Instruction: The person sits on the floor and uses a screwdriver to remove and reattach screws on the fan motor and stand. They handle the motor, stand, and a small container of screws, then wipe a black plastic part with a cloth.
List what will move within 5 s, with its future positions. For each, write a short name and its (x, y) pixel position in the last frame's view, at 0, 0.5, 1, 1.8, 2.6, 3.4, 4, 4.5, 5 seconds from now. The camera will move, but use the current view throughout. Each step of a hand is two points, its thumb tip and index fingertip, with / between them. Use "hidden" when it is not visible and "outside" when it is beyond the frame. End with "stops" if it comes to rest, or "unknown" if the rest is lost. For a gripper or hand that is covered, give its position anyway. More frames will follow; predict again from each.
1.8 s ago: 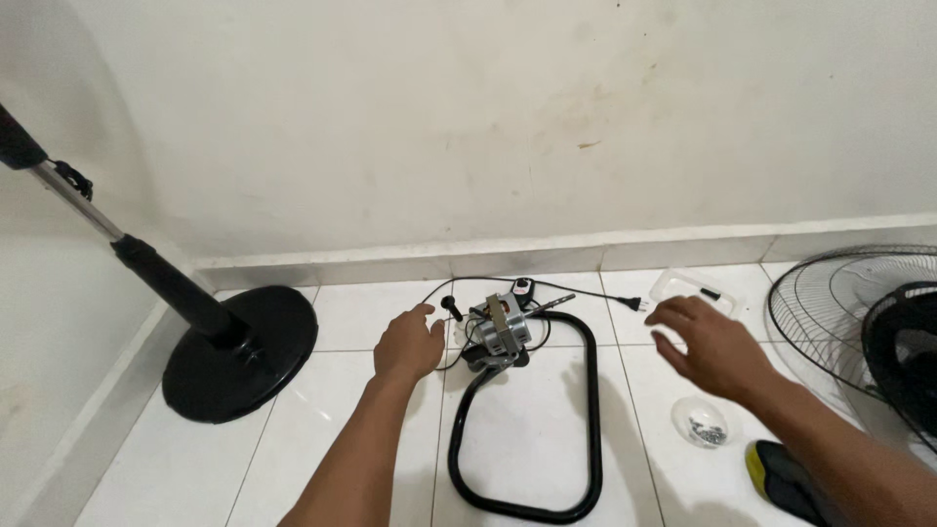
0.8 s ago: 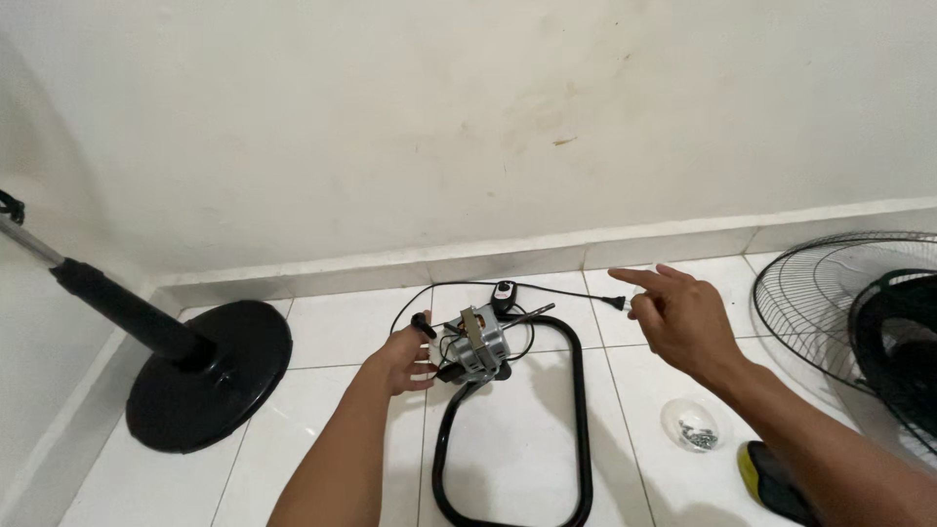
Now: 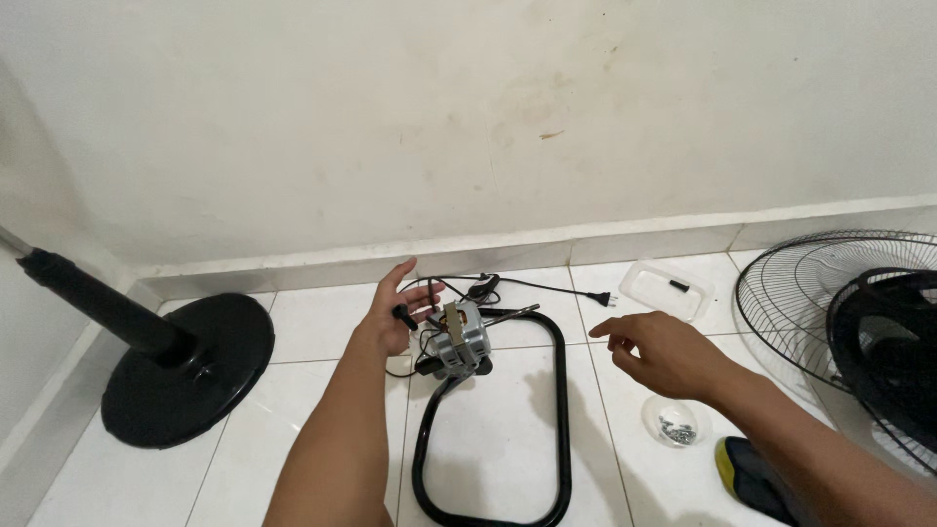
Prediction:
black wired fan switch box: (482, 288) (490, 306) (526, 364) (676, 372) (629, 339) (611, 310) (639, 306) (652, 299) (655, 307)
left hand: (410, 255)/(437, 285) (463, 285)/(451, 290) (504, 282)/(507, 278) (498, 284)/(465, 299) (639, 339)/(613, 338) (613, 299)/(596, 305) (629, 300)/(616, 310) (634, 293)/(629, 310) (653, 329)/(633, 315)
right hand: (618, 351)/(597, 333) (616, 348)/(593, 332) (593, 345)/(582, 310) (633, 279)/(616, 286) (636, 317)/(633, 289) (702, 354)/(684, 333) (706, 322)/(703, 338) (781, 291)/(789, 317) (761, 294)/(765, 317)

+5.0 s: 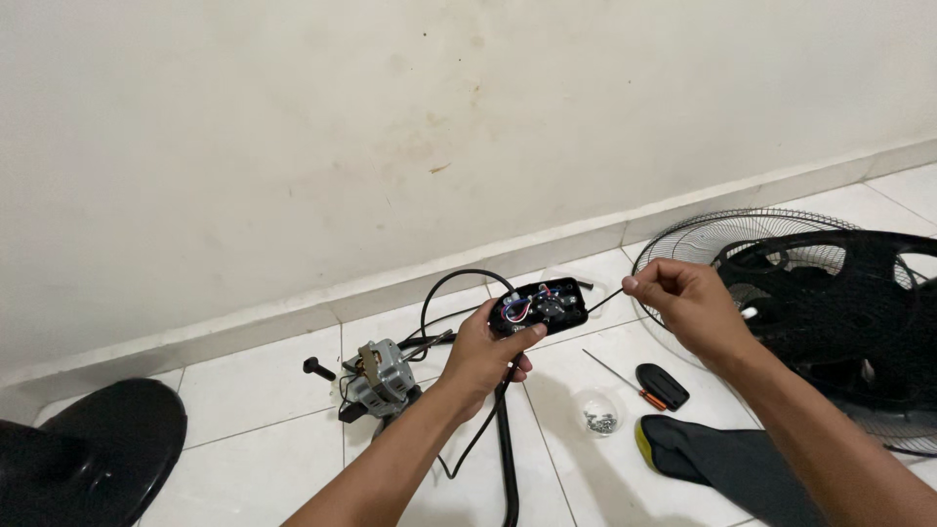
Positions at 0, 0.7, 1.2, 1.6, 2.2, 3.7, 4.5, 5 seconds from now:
black wired fan switch box: (540, 309) (534, 306) (527, 311) (530, 310) (541, 321) (527, 338) (545, 341) (549, 377)
left hand: (543, 328)/(529, 318) (530, 326)/(523, 320) (529, 322)/(525, 323) (527, 335)/(521, 320) (530, 354)/(529, 338) (508, 326)/(510, 357) (532, 321)/(527, 343) (538, 349)/(523, 376)
right hand: (624, 283)/(632, 301) (629, 287)/(630, 298) (652, 277)/(657, 292) (616, 305)/(620, 306) (603, 305)/(599, 292) (580, 355)/(582, 334) (587, 359)/(592, 303) (571, 400)/(568, 349)

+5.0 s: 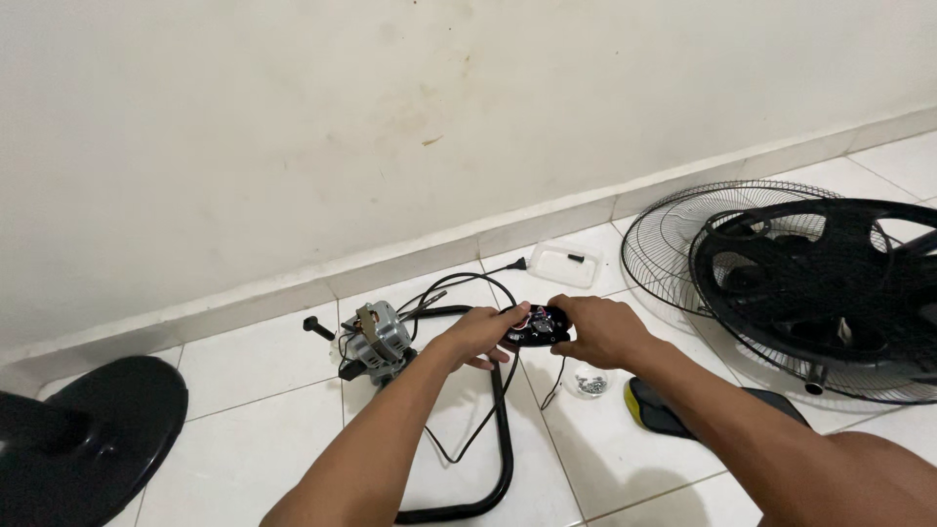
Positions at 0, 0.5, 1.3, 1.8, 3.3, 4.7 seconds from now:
black wired fan switch box: (536, 326) (539, 355) (542, 384) (538, 392) stops
black plastic switch cover: (649, 348) (649, 348) (649, 348) (649, 348) (548, 292) (562, 302)
grey and yellow cloth: (676, 411) (676, 411) (676, 411) (676, 411) (752, 426) (626, 248)
left hand: (526, 306)/(513, 333) (471, 377)/(453, 363) (515, 381)/(501, 362) (539, 364)/(523, 348) (542, 251)/(570, 270) (550, 234)/(601, 228)
right hand: (558, 351)/(555, 305) (558, 392)/(562, 360) (562, 404)/(570, 375) (667, 372)/(677, 346) (651, 434)/(669, 398) (574, 249)/(573, 220)

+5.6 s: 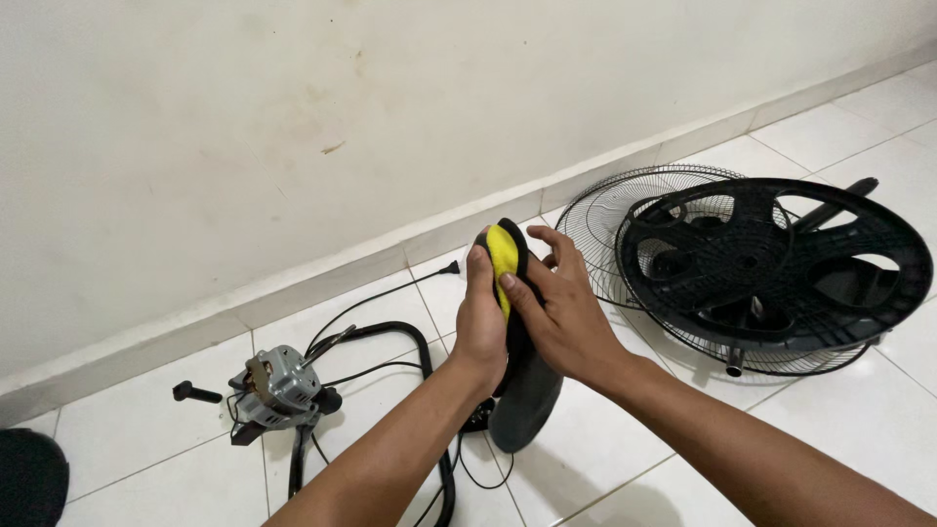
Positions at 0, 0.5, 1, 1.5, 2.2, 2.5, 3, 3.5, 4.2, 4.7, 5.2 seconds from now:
black plastic switch cover: (490, 278) (476, 261) (469, 264) (486, 268) (472, 255) (500, 258) (497, 274) (495, 289) (488, 275) (491, 251) (481, 251)
grey and yellow cloth: (524, 344) (517, 321) (524, 356) (517, 352) (516, 325) (531, 349) (513, 306) (544, 376) (539, 384) (506, 308) (579, 405)
left hand: (471, 250)/(502, 233) (452, 244)/(479, 226) (440, 238)/(468, 219) (474, 250)/(492, 236) (447, 236)/(468, 207) (491, 252)/(509, 225) (457, 240)/(502, 222) (466, 232)/(519, 242) (472, 248)/(509, 276) (454, 228)/(496, 212) (437, 222)/(488, 205)
right hand: (504, 283)/(504, 265) (494, 311)/(490, 271) (494, 300)/(496, 272) (503, 276)/(501, 269) (497, 290)/(497, 277) (517, 266)/(514, 262) (496, 311)/(491, 264) (504, 276)/(507, 228) (499, 298)/(500, 237) (539, 306)/(492, 261) (529, 338)/(475, 294)

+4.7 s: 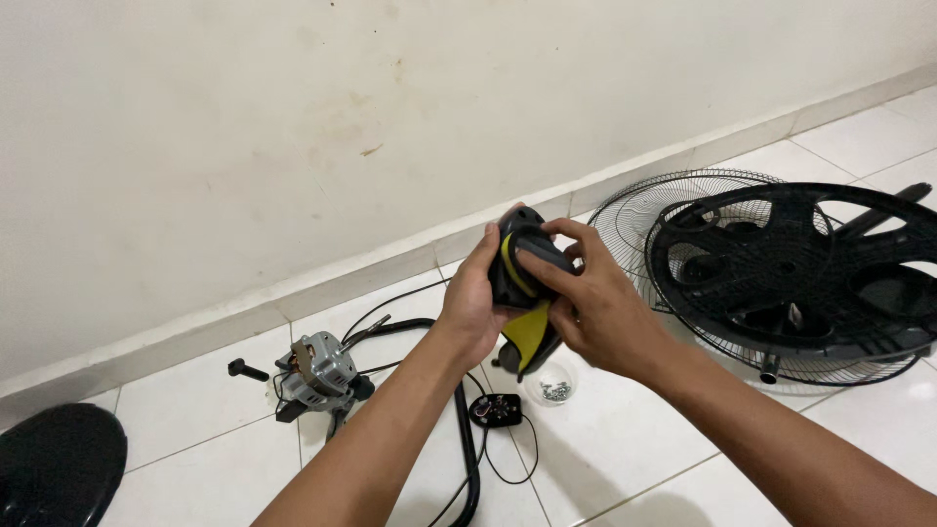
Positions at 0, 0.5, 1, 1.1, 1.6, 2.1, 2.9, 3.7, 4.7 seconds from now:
black plastic switch cover: (518, 252) (508, 252) (528, 253) (514, 247) (510, 251) (508, 249) (499, 258) (541, 285) (518, 288)
grey and yellow cloth: (533, 305) (603, 401) (577, 378) (587, 400) (548, 375) (574, 386) (567, 368) (578, 349) (583, 366)
left hand: (484, 226)/(525, 212) (468, 220)/(517, 205) (487, 220)/(542, 218) (473, 210)/(524, 201) (472, 218)/(505, 189) (481, 224)/(513, 197) (468, 225)/(498, 202) (510, 235)/(553, 254) (476, 237)/(527, 259)
right hand: (565, 304)/(520, 258) (555, 333)/(503, 290) (576, 304)/(542, 241) (556, 338)/(522, 280) (561, 332)/(526, 269) (552, 336)/(513, 283) (546, 333)/(514, 275) (585, 270)/(555, 202) (571, 290)/(535, 217)

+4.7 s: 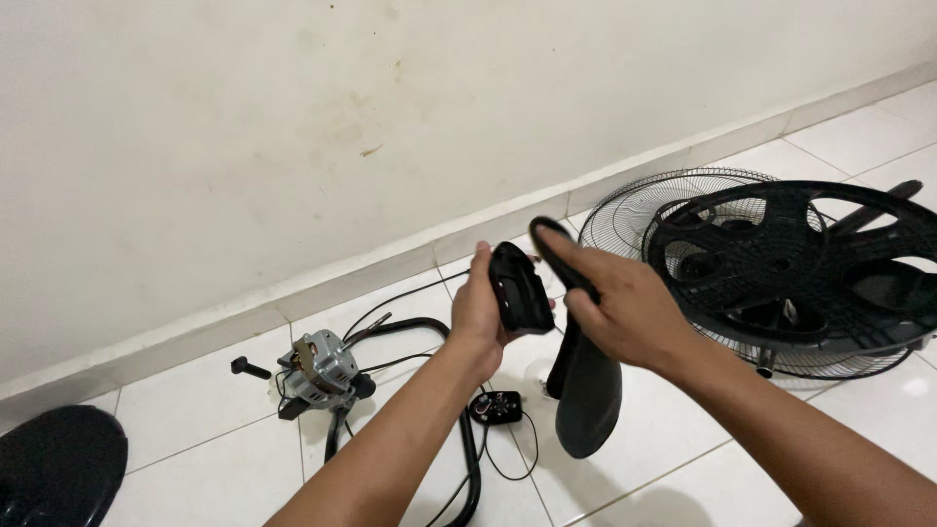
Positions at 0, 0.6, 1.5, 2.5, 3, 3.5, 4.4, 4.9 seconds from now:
black plastic switch cover: (520, 290) (496, 269) (544, 271) (505, 267) (504, 268) (535, 293) (496, 310) (573, 330)
grey and yellow cloth: (586, 366) (559, 411) (532, 408) (568, 421) (531, 414) (607, 334) (694, 385) (698, 408)
left hand: (478, 239)/(529, 260) (448, 225)/(515, 230) (515, 234)/(565, 248) (455, 215)/(518, 219) (461, 216)/(521, 228) (517, 230)/(562, 262) (496, 258)/(511, 285) (551, 297)/(550, 320)
right hand: (573, 291)/(537, 219) (539, 359)/(503, 280) (586, 306)/(548, 263) (554, 355)/(509, 298) (548, 371)/(506, 312) (588, 297)/(548, 261) (668, 320)/(654, 277) (574, 334)/(560, 293)

